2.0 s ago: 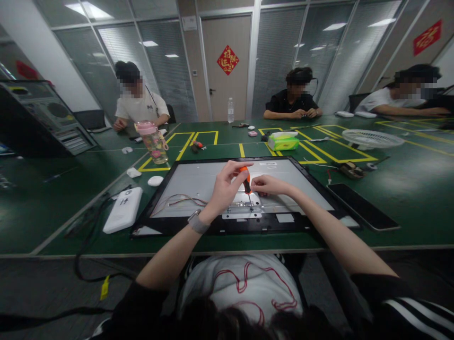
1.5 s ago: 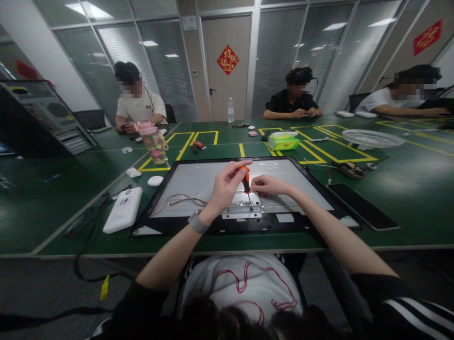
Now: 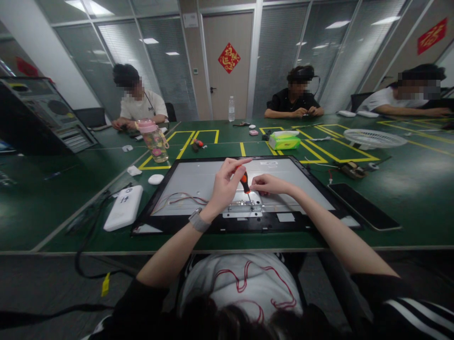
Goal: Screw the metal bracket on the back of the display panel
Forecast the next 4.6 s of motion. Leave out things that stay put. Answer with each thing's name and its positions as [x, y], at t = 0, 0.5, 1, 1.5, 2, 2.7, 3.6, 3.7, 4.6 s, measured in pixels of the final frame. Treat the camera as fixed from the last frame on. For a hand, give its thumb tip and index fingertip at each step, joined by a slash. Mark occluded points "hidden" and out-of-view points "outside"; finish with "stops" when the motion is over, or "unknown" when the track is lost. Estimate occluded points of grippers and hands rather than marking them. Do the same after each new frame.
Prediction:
left hand: [244, 167]/[252, 160] [241, 165]/[245, 154] [247, 170]/[251, 166] [248, 170]/[252, 165] [245, 168]/[251, 166] [239, 165]/[250, 159] stops

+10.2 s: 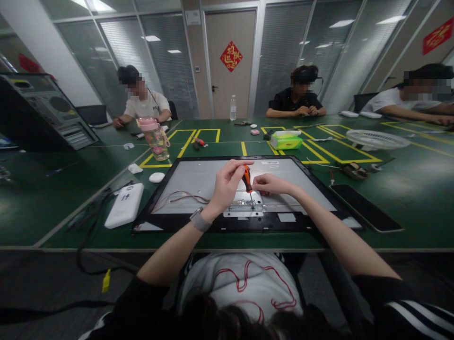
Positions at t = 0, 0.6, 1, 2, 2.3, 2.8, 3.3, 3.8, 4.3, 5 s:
orange and black screwdriver: [249, 186] [248, 186] [247, 186] [245, 184] [246, 184] [248, 186] [229, 177] [228, 184] stops
left hand: [244, 167]/[255, 165] [248, 169]/[253, 163] [249, 169]/[252, 163] [239, 164]/[249, 162] [244, 166]/[248, 157] [245, 168]/[251, 160] [225, 158]/[224, 149] [233, 170]/[231, 162] [237, 174]/[236, 165] [235, 173]/[234, 164]

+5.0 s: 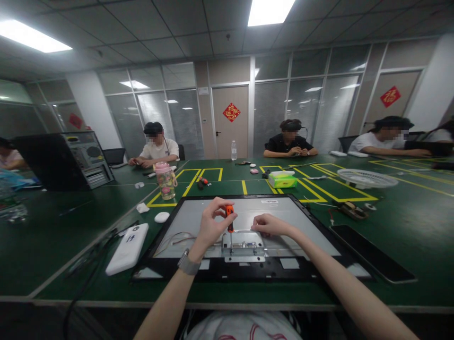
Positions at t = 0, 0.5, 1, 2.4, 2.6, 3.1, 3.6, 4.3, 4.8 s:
left hand: [235, 214]/[234, 206] [235, 214]/[236, 209] [228, 205]/[233, 207] [234, 209]/[236, 200] [229, 204]/[234, 201] [228, 202]/[232, 196] [224, 202]/[234, 200] [234, 209]/[237, 202] [233, 212]/[238, 205]

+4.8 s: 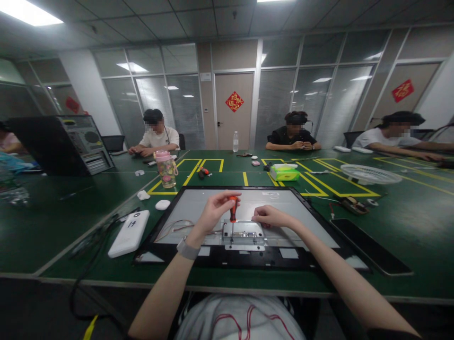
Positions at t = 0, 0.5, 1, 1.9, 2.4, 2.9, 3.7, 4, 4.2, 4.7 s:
left hand: [235, 202]/[240, 195] [235, 201]/[238, 196] [233, 198]/[237, 192] [231, 197]/[239, 190] [234, 198]/[239, 191] [233, 199]/[238, 194] [228, 195]/[235, 189] [228, 194]/[236, 188] [233, 195]/[235, 187] [236, 200]/[239, 192]

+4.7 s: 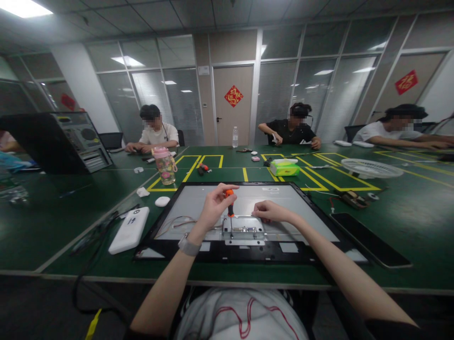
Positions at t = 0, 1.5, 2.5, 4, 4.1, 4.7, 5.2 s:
orange and black screwdriver: [231, 212] [230, 211] [231, 212] [232, 212] [231, 210] [244, 212] [247, 215]
left hand: [236, 195]/[239, 188] [232, 192]/[236, 190] [232, 194]/[238, 189] [237, 199]/[237, 186] [234, 198]/[233, 184] [244, 200]/[243, 188] [249, 206]/[249, 193]

